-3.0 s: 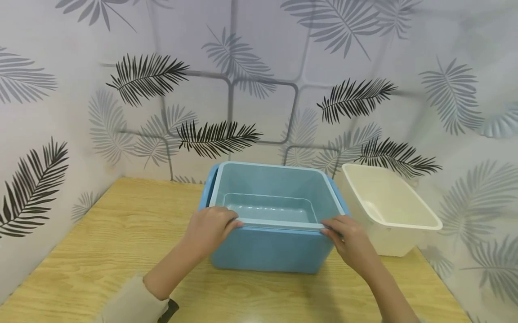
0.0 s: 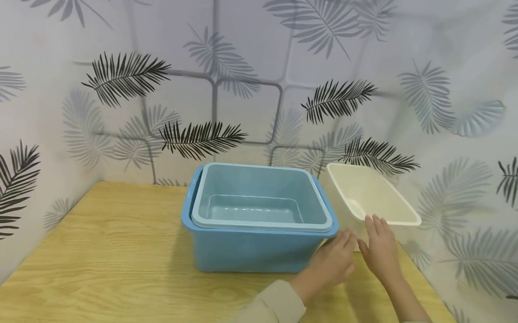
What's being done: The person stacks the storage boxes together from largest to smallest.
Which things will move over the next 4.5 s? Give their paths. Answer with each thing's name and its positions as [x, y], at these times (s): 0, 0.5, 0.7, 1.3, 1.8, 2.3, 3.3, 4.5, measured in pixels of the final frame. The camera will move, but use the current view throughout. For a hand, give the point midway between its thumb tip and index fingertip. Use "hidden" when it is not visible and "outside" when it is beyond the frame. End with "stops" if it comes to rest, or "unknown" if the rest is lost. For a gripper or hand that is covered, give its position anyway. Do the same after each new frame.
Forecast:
cream white storage box: [369, 205] [367, 205] [366, 206] [371, 215] [375, 220] [375, 221] [381, 227] [382, 232]
right hand: [357, 224] [354, 225] [354, 226] [362, 234] [370, 239] [368, 241] [370, 240] [387, 252]

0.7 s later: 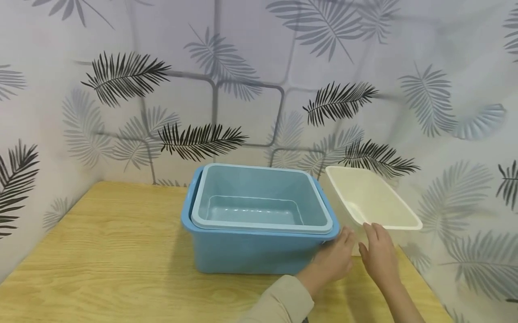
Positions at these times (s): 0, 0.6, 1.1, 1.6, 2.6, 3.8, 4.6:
cream white storage box: [369, 209] [374, 218] [379, 224] [378, 225] [384, 230] [386, 235] [389, 237]
left hand: [345, 239] [349, 240] [355, 242] [356, 244] [356, 239] [358, 242] [356, 237]
right hand: [356, 228] [364, 237] [373, 242] [370, 244] [373, 243] [390, 255] [393, 251]

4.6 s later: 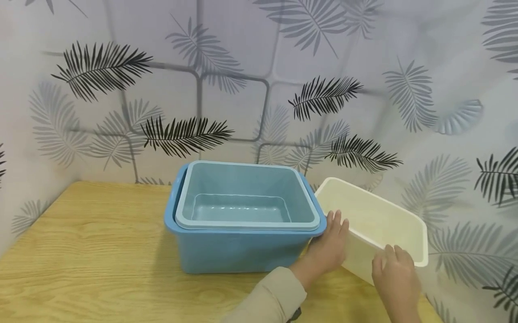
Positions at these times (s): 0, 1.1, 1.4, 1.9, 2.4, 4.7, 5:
cream white storage box: [370, 231] [370, 233] [370, 233] [368, 234] [368, 235] [414, 195] [394, 182]
left hand: [340, 231] [344, 245] [347, 247] [346, 247] [330, 238] [363, 191] [345, 180]
right hand: [375, 245] [388, 246] [390, 245] [390, 245] [385, 250] unknown

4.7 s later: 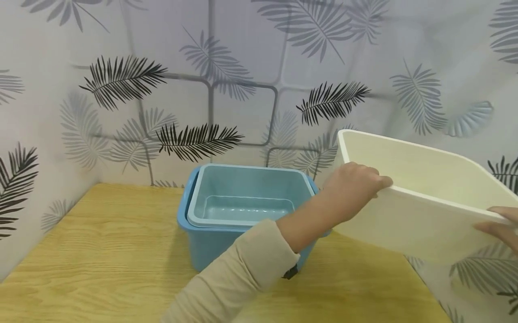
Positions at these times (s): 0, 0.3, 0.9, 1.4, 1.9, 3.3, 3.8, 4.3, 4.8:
cream white storage box: [421, 196] [402, 184] [358, 170] [321, 162] [281, 159] [262, 183] [257, 191] [255, 196] [255, 197]
left hand: [371, 192] [352, 182] [314, 167] [279, 161] [242, 156] [225, 186] [224, 196] [223, 203] [225, 207]

